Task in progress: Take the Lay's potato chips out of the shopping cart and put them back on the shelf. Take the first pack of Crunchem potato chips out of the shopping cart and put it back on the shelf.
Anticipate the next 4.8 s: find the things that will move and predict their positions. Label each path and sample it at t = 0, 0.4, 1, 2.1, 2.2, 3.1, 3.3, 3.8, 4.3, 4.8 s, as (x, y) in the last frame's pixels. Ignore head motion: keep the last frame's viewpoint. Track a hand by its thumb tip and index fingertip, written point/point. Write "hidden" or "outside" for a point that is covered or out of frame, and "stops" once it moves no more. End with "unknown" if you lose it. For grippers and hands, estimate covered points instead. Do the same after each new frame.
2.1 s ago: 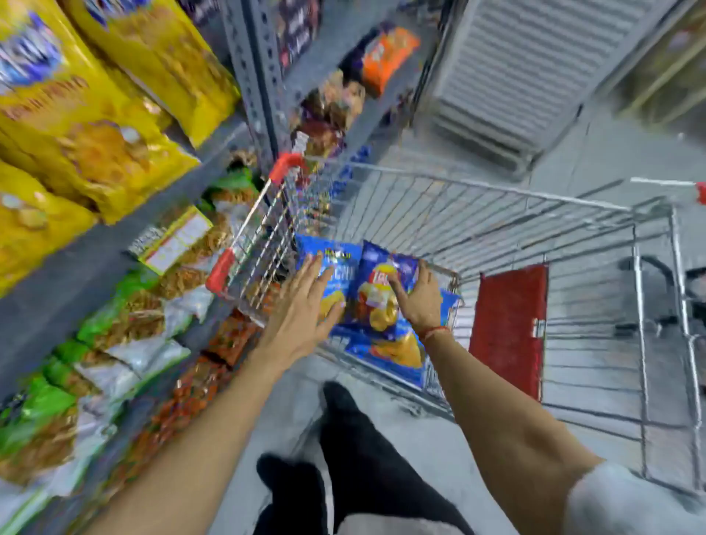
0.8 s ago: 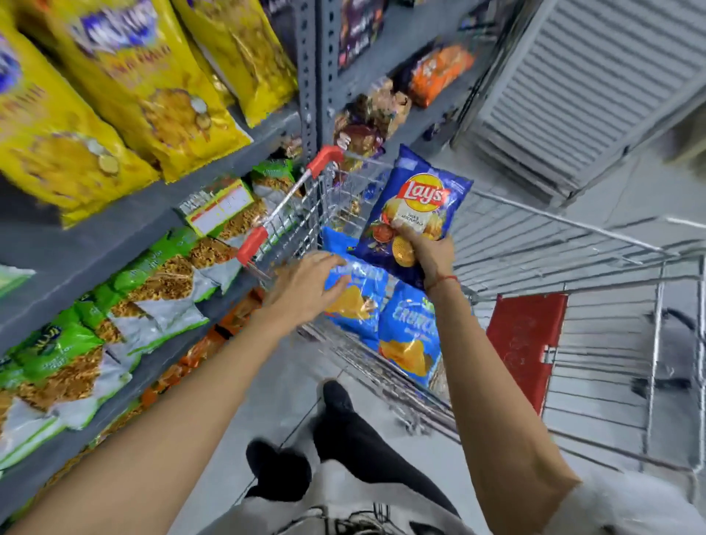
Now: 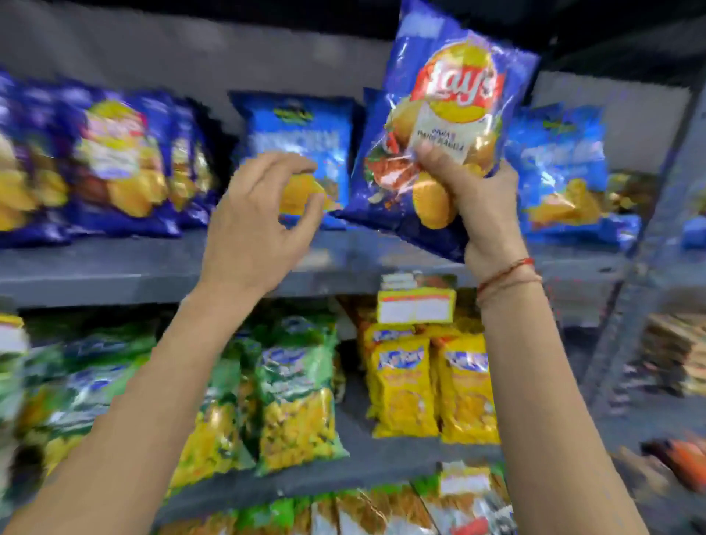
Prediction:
dark blue Lay's chips bag: (443, 130) (211, 126) (136, 176) hidden hidden hidden hidden hidden hidden hidden
blue Balaji Crunchem chips bag: outside outside outside outside outside outside outside outside outside (557, 155)
left hand: (316, 193)/(310, 170) (142, 242)/(116, 230) (137, 286)/(97, 265) (587, 532)/(573, 518) outside outside outside outside (671, 355)/(652, 377) (520, 114)/(491, 156)
right hand: (414, 158)/(426, 143) (180, 154)/(222, 133) (114, 159)/(177, 172) outside outside outside outside outside outside (594, 135)/(611, 151)

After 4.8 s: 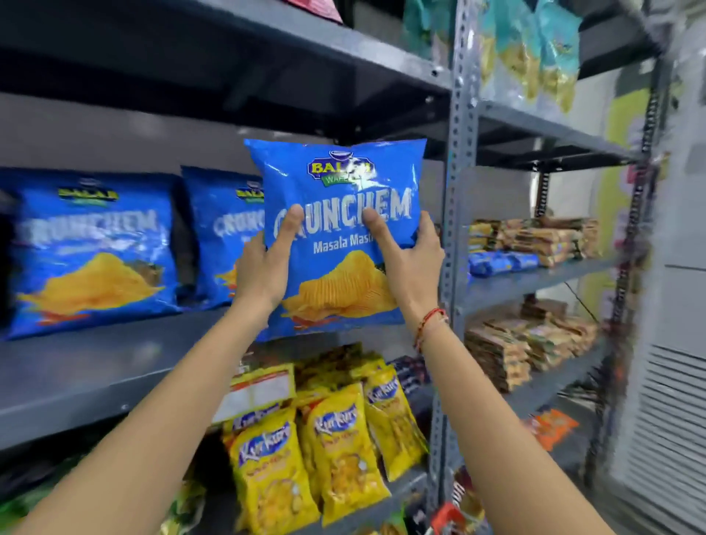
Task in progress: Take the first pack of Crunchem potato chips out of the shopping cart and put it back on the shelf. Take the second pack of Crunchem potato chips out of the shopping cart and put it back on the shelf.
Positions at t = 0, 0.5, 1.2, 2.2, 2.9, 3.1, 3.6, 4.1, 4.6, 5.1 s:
blue Balaji Crunchem chips bag: (336, 235) (265, 245) (271, 247) stops
blue Balaji Crunchem chips bag: hidden hidden hidden outside outside outside outside (459, 356) (228, 221) (65, 232)
left hand: (299, 202)/(300, 231) (230, 212)/(234, 250) (315, 284)/(304, 272) outside outside outside outside (425, 345)/(406, 345) (167, 200)/(163, 216) outside
right hand: (366, 215)/(386, 224) (287, 217)/(306, 228) (365, 282)/(378, 276) outside outside outside outside (480, 360)/(500, 365) (257, 218)/(295, 216) (85, 192)/(154, 206)

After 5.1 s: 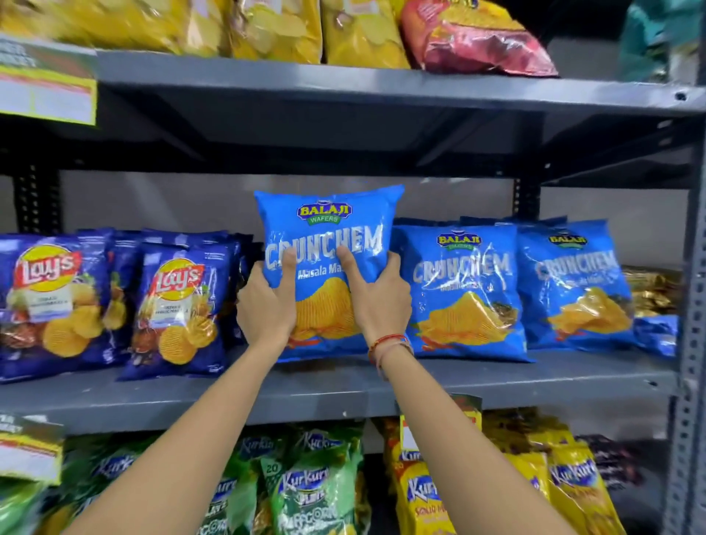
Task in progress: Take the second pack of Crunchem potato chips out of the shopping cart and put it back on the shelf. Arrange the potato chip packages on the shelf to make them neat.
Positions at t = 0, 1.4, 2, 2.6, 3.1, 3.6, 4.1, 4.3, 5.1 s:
blue Balaji Crunchem chips bag: (461, 289) (461, 289) (461, 289) (461, 289) (461, 289) (461, 289) (461, 289) (461, 289) (443, 300)
blue Balaji Crunchem chips bag: (324, 274) (327, 300) (327, 300) (327, 300) (327, 300) (330, 296) (328, 282) (328, 285) (314, 293)
left hand: (289, 248)/(284, 269) (178, 367)/(167, 360) (154, 401)/(157, 392) (156, 405)/(157, 393) (264, 313)/(261, 306) (305, 282)/(288, 290) (305, 287)/(289, 280) (306, 288)/(289, 286) (429, 295)/(383, 283)
right hand: (342, 246)/(374, 254) (186, 332)/(241, 297) (173, 344)/(210, 316) (175, 340)/(218, 311) (339, 278)/(364, 270) (343, 284)/(373, 286) (337, 285)/(364, 273) (336, 286)/(366, 277) (474, 273)/(503, 279)

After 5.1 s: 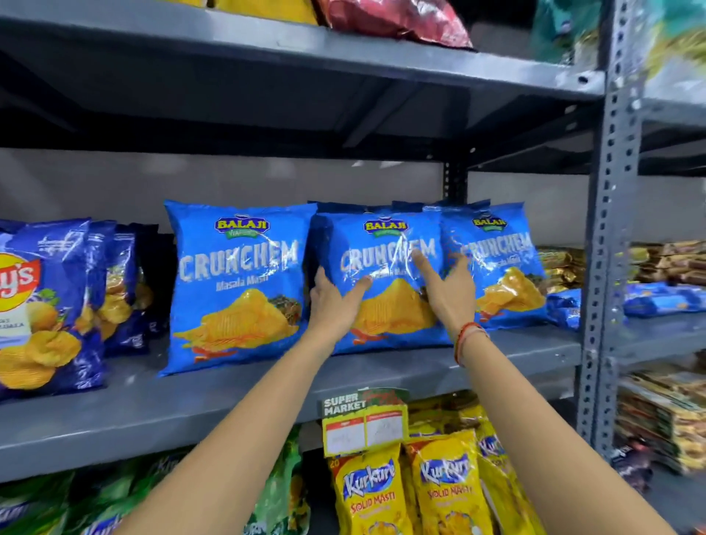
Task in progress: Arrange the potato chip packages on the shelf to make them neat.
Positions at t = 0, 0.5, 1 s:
blue Balaji Crunchem chips bag: (384, 279) (398, 265) (403, 262)
left hand: (368, 275)/(321, 264) (402, 290)/(370, 274) (400, 291)/(351, 264)
right hand: (414, 249)/(444, 254) (427, 235)/(428, 252) (435, 245)/(447, 252)

